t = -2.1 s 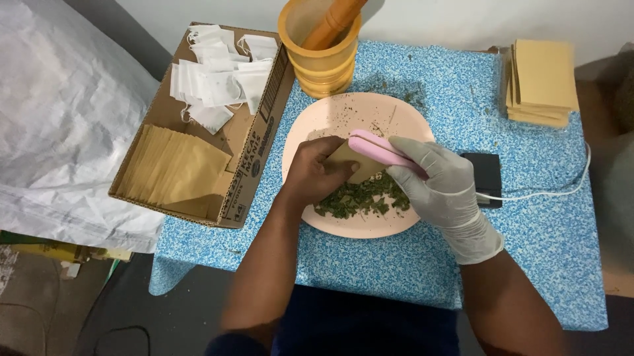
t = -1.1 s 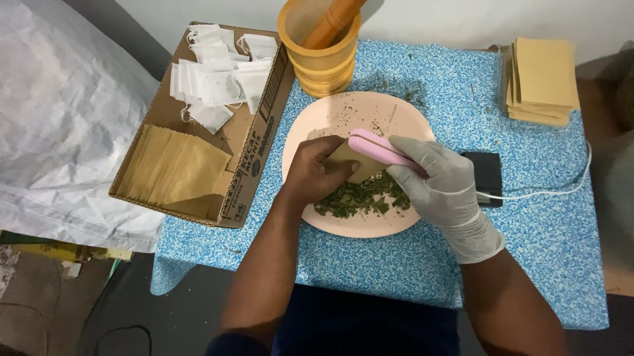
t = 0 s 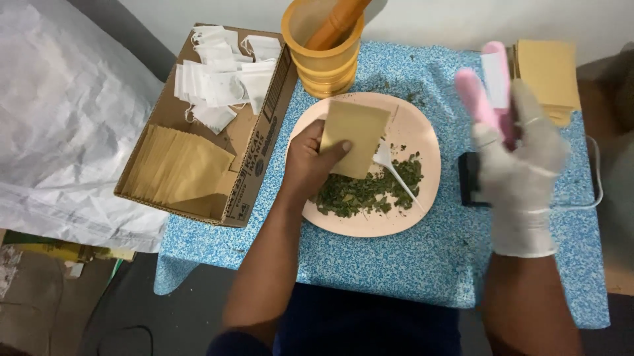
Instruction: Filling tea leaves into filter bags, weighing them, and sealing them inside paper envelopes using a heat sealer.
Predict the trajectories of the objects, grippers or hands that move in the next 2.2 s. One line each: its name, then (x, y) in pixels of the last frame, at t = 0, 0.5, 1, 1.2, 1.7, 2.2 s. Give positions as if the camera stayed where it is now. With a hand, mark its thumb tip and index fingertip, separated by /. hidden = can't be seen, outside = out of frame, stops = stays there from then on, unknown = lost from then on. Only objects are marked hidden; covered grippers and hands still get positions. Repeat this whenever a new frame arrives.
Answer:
pink heat sealer: (492, 109) (548, 160) (544, 169) (554, 199) stops
brown paper envelope: (354, 138) (351, 138) (361, 143) (371, 145) (376, 146) (375, 151)
left hand: (347, 143)/(345, 128) (349, 140)/(345, 122) (361, 146)/(350, 126) (369, 143)/(359, 131) (366, 126)/(357, 106) (361, 125)/(383, 107)
right hand: (464, 93)/(468, 107) (538, 169)/(551, 165) (508, 153)/(543, 141) (425, 169)/(436, 142) (392, 160)/(402, 128) (407, 150)/(391, 124)

